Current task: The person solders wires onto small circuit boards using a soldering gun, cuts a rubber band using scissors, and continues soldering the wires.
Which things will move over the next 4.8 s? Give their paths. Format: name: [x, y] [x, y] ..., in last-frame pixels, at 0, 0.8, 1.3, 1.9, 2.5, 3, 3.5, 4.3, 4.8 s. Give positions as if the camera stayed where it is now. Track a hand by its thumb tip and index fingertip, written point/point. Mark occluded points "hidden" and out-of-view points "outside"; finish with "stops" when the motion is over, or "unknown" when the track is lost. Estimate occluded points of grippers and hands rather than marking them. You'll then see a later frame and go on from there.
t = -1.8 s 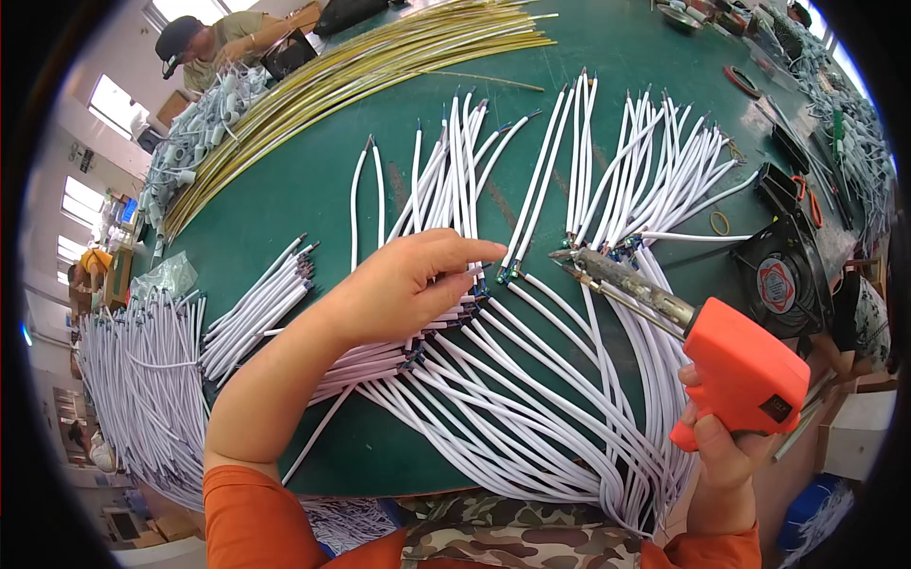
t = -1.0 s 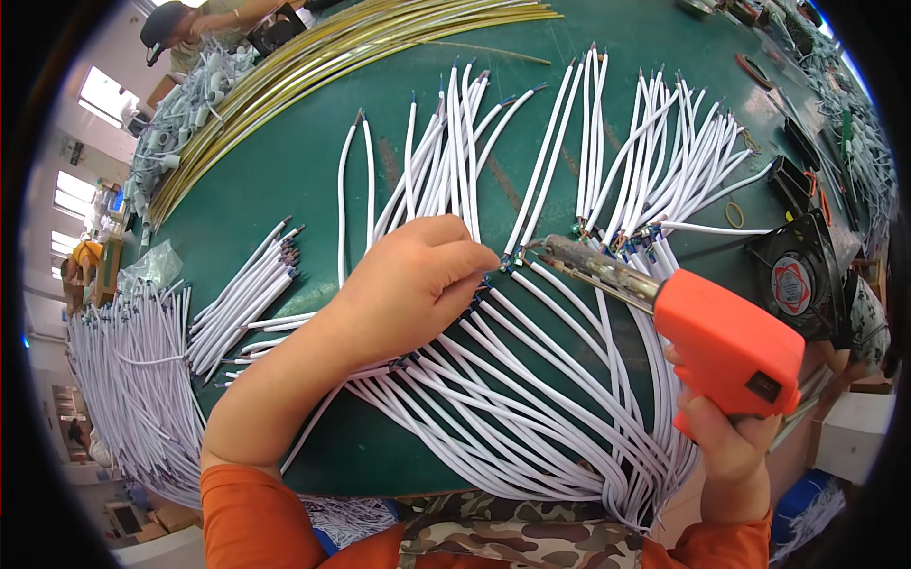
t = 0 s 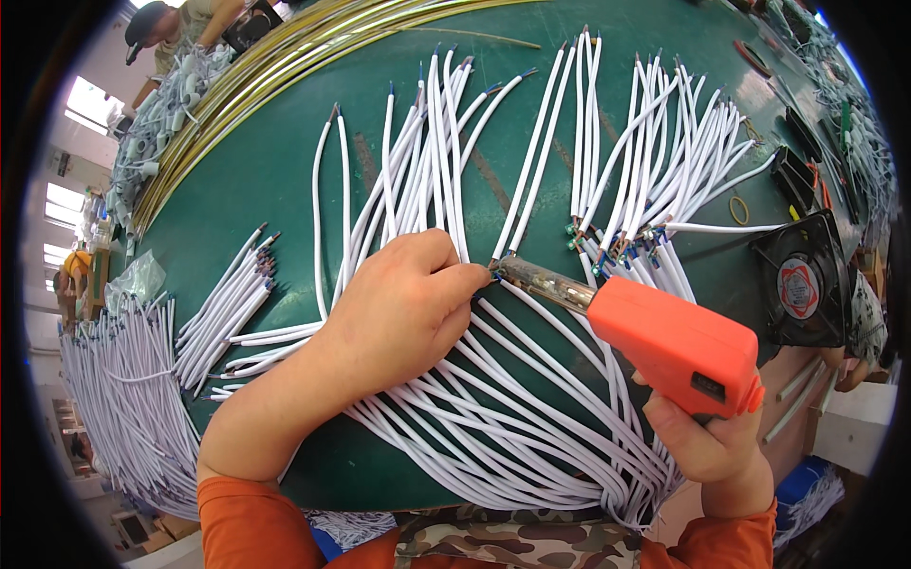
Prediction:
orange soldering gun: [638, 324] [626, 335] [622, 336] [677, 329] [734, 326] [739, 341] [712, 346] [693, 336] [652, 315]
short white wire: hidden hidden hidden hidden hidden [241, 244] [406, 245] hidden hidden
left hand: [455, 297]/[480, 278] [452, 298]/[478, 276] [457, 299]/[477, 277] [459, 299]/[479, 277] [332, 270]/[331, 241] [260, 275]/[266, 252] [419, 268]/[436, 223] [477, 284]/[485, 270] [482, 282]/[496, 270]
right hand: [645, 410]/[657, 360] [637, 417]/[657, 339] [637, 416]/[654, 342] [666, 436]/[694, 360] [724, 408]/[746, 342] [715, 432]/[748, 348] [699, 431]/[724, 364] [685, 432]/[708, 353] [661, 401]/[676, 343]

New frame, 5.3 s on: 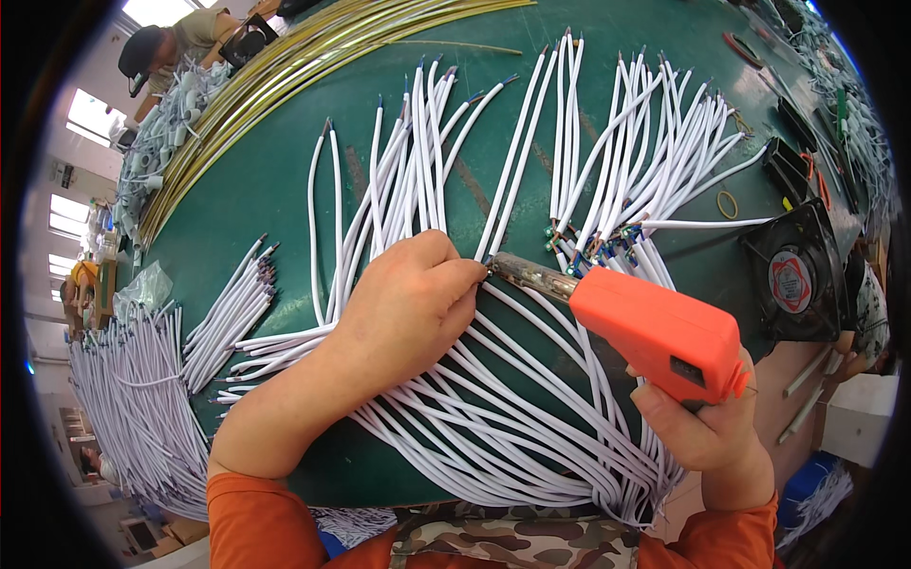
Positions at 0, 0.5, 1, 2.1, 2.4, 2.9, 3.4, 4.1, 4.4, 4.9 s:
orange soldering gun: [618, 313] [611, 317] [608, 320] [807, 291] [784, 304] [775, 328] [776, 338] [816, 349] [823, 376] [826, 371]
white cable with small circuit board: [478, 263] [478, 263] [478, 263] [489, 252] [476, 259] [400, 333] [391, 342] stops
white cable with small circuit board: [488, 266] [488, 266] [488, 266] [503, 253] [487, 259] [413, 332] [401, 341] stops
white cable with small circuit board: hidden hidden hidden [567, 260] [567, 260] [567, 260] [567, 260] [567, 260] [478, 290] [505, 291]
left hand: [467, 286]/[477, 273] [470, 291]/[474, 276] [466, 286]/[474, 273] [512, 314]/[523, 277] [529, 360]/[547, 309] [445, 400]/[464, 389] [585, 373]/[610, 268] [571, 243]/[589, 164] [464, 307]/[488, 270] [494, 313]/[508, 297]
right hand: [635, 400]/[648, 335] [632, 401]/[648, 323] [634, 408]/[649, 323] [798, 365]/[787, 303] [788, 357]/[770, 305] [782, 376]/[759, 328] [776, 388]/[763, 329] [805, 406]/[800, 337] [805, 437]/[810, 358] [805, 436]/[797, 366]

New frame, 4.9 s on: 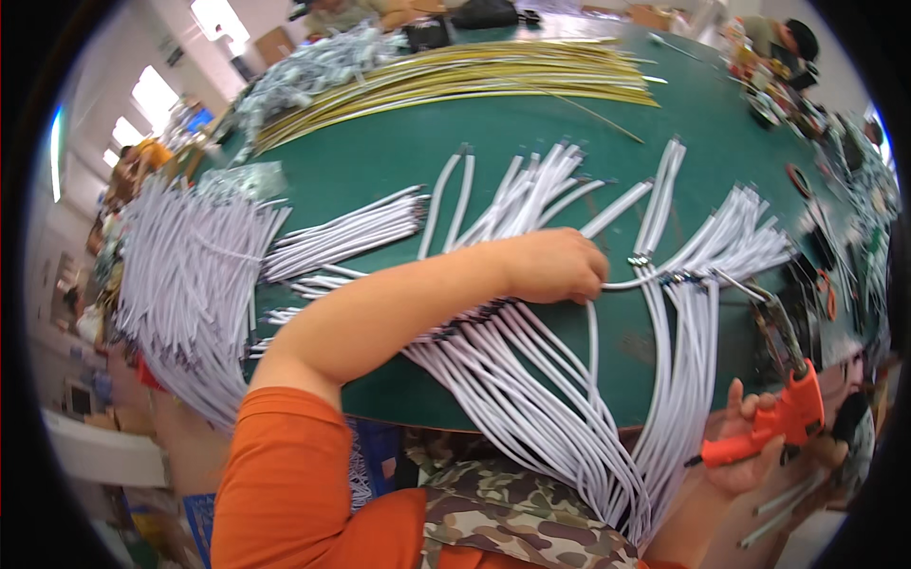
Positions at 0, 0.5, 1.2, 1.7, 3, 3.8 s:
orange soldering gun: [799, 395] [797, 390] [750, 353] [716, 331] [670, 330] [669, 337]
short white wire: hidden hidden [503, 259] [437, 264] [451, 271] [452, 271]
white cable with small circuit board: [592, 289] [575, 282] stops
left hand: [579, 302]/[590, 296] [399, 243]/[401, 234] [517, 267]/[547, 256] [559, 277]/[576, 262] [543, 294]/[561, 287] [543, 294]/[561, 287]
right hand: [781, 447]/[776, 391] [778, 438]/[772, 383] [752, 410]/[737, 361] [723, 381]/[707, 348] [675, 376]/[670, 363] [669, 384]/[668, 380]

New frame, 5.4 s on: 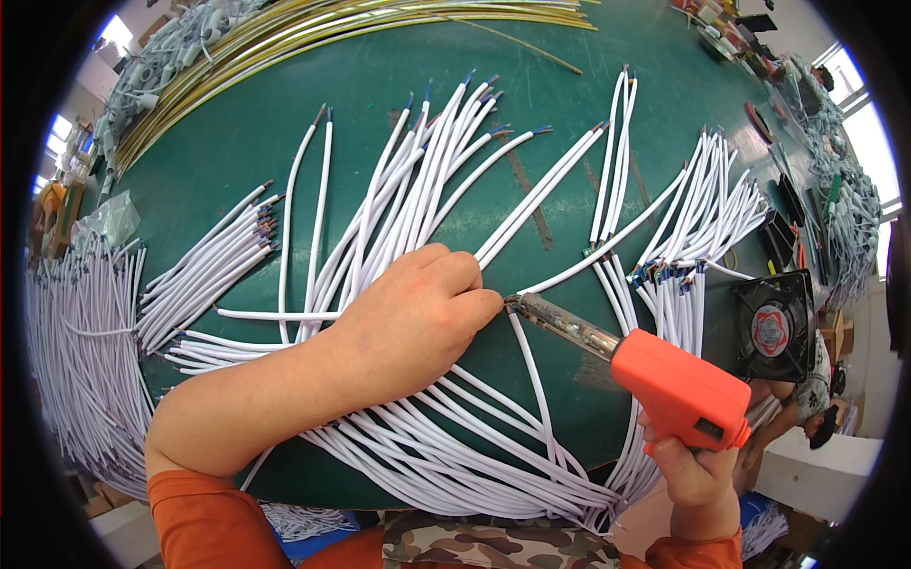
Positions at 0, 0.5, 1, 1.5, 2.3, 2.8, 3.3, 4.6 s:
orange soldering gun: [652, 370] [667, 366] [652, 370] [650, 369] [703, 367] [767, 377] [786, 379] [777, 368]
short white wire: [325, 316] [325, 316] [325, 316] [325, 315] [324, 313] [250, 315] hidden [352, 323]
white cable with small circuit board: [510, 303] [510, 303] [510, 303] [510, 303] [510, 303] [513, 296] [474, 255] [472, 296]
right hand: [655, 445]/[654, 411] [668, 447]/[669, 403] [654, 446]/[661, 402] [651, 444]/[660, 406] [703, 448]/[711, 367] [757, 455]/[752, 388] [773, 450]/[776, 391] [762, 436]/[770, 376]

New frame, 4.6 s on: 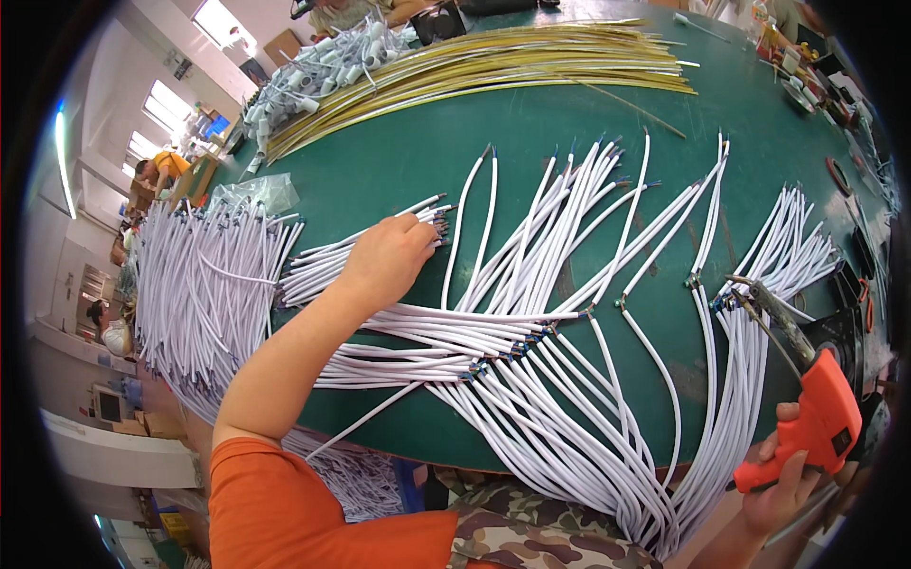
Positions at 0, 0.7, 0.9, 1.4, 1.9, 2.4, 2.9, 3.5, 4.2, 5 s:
orange soldering gun: [821, 387] [766, 388] [754, 387] [732, 364] [718, 359] [711, 360] [707, 367] [710, 368] [702, 368] [699, 371]
short white wire: hidden [574, 301] [568, 299] [441, 297] [446, 299] [450, 298] [455, 298] [459, 297] stops
left hand: [430, 250]/[429, 240] [589, 308]/[617, 294] [585, 308]/[599, 295] [589, 307]/[606, 298] [589, 312]/[605, 303] [584, 313]/[604, 305] stops
right hand: [803, 448]/[817, 398] [755, 452]/[762, 400] [746, 450]/[758, 392] [730, 426]/[742, 374] [721, 420]/[718, 391] [714, 420]/[719, 387] [698, 435]/[719, 386] [698, 444]/[718, 393] [692, 438]/[722, 377] [689, 440]/[722, 379]

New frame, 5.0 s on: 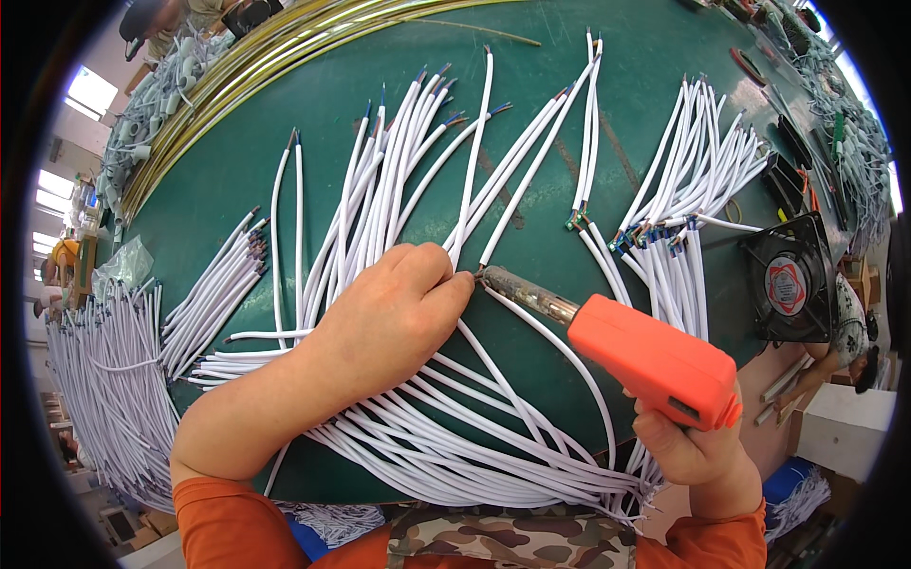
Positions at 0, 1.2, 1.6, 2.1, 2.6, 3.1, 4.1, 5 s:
orange soldering gun: [616, 341] [645, 333] [677, 331] [772, 321] [799, 344] [796, 350] [797, 352] [798, 334]
short white wire: [290, 334] [288, 331] [271, 326] [247, 319] hidden hidden hidden [308, 309]
pair of white cables with circuit boards: [576, 219] [576, 219] [576, 219] [576, 219] [577, 211] [561, 220] [549, 241] [547, 241]
left hand: [442, 305]/[466, 284] [440, 303]/[464, 279] [424, 293]/[463, 276] [493, 252]/[509, 229] [550, 238]/[569, 218] [544, 243]/[557, 225] [528, 257]/[549, 244] [228, 219]/[226, 205]
right hand: [623, 430]/[651, 348] [646, 427]/[662, 370] [676, 418]/[674, 392] [769, 413]/[759, 337] [788, 431]/[785, 364] [787, 433]/[789, 359] [784, 436]/[788, 367] [785, 407]/[789, 348]

